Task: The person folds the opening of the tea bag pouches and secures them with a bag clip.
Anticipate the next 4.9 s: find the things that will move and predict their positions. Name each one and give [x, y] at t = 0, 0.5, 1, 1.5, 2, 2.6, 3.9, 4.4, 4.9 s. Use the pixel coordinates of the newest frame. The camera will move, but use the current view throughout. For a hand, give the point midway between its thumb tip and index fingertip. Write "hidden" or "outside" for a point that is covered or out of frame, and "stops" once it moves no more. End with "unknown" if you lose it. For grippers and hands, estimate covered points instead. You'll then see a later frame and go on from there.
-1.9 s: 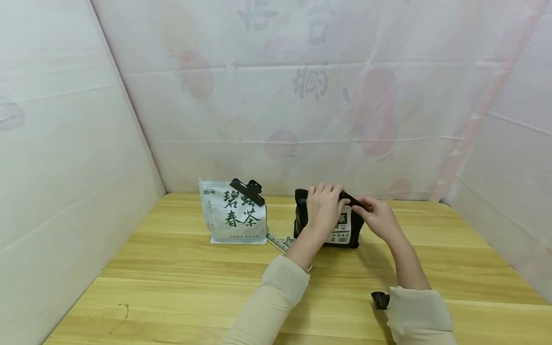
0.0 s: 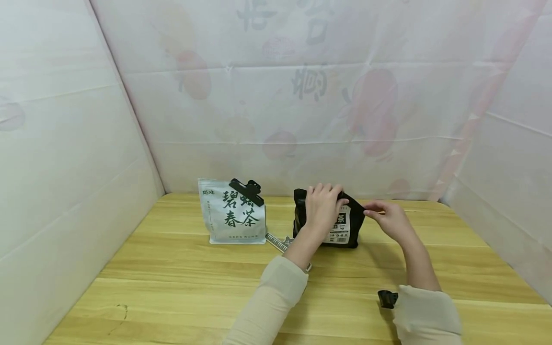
right hand: [373, 210] [373, 210] [368, 208] [367, 209] [364, 204] [364, 207] [360, 202] [360, 203] [364, 207]

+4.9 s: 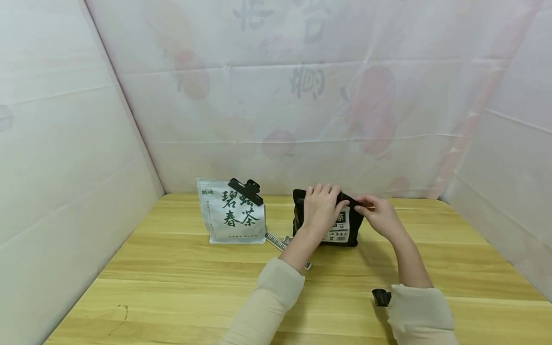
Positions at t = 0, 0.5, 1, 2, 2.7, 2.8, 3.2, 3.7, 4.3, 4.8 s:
left hand: [353, 198] [353, 198] [353, 197] [352, 195] [352, 195] [350, 194] [335, 208] [318, 234] [305, 238] [302, 243]

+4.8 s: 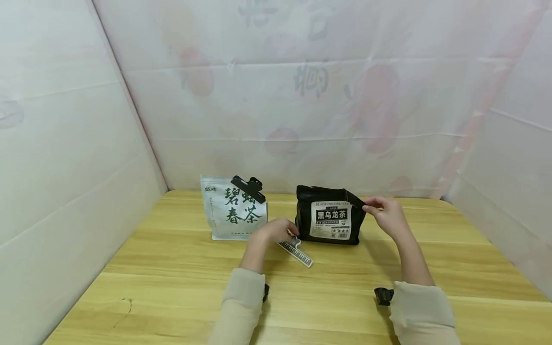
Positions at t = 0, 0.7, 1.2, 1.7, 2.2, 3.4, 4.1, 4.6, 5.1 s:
clear bag clip with piano-key pattern: [292, 247] [292, 248] [296, 243] [296, 243] [298, 244] [309, 234] [317, 225] [326, 213] [334, 192]
left hand: [304, 241] [299, 245] [302, 240] [302, 244] [305, 239] [317, 229] [324, 222] [330, 208] [341, 187]

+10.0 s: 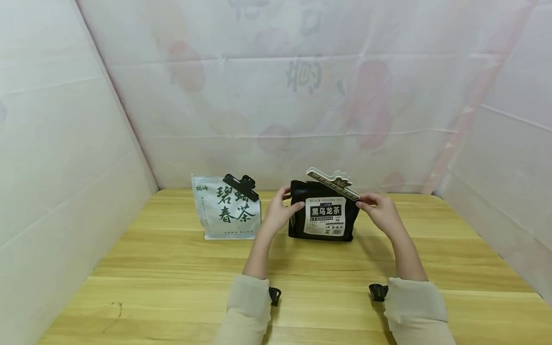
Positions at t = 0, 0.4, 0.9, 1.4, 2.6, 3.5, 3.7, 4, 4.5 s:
right hand: [367, 201] [368, 201] [368, 192] [349, 176] [349, 180] stops

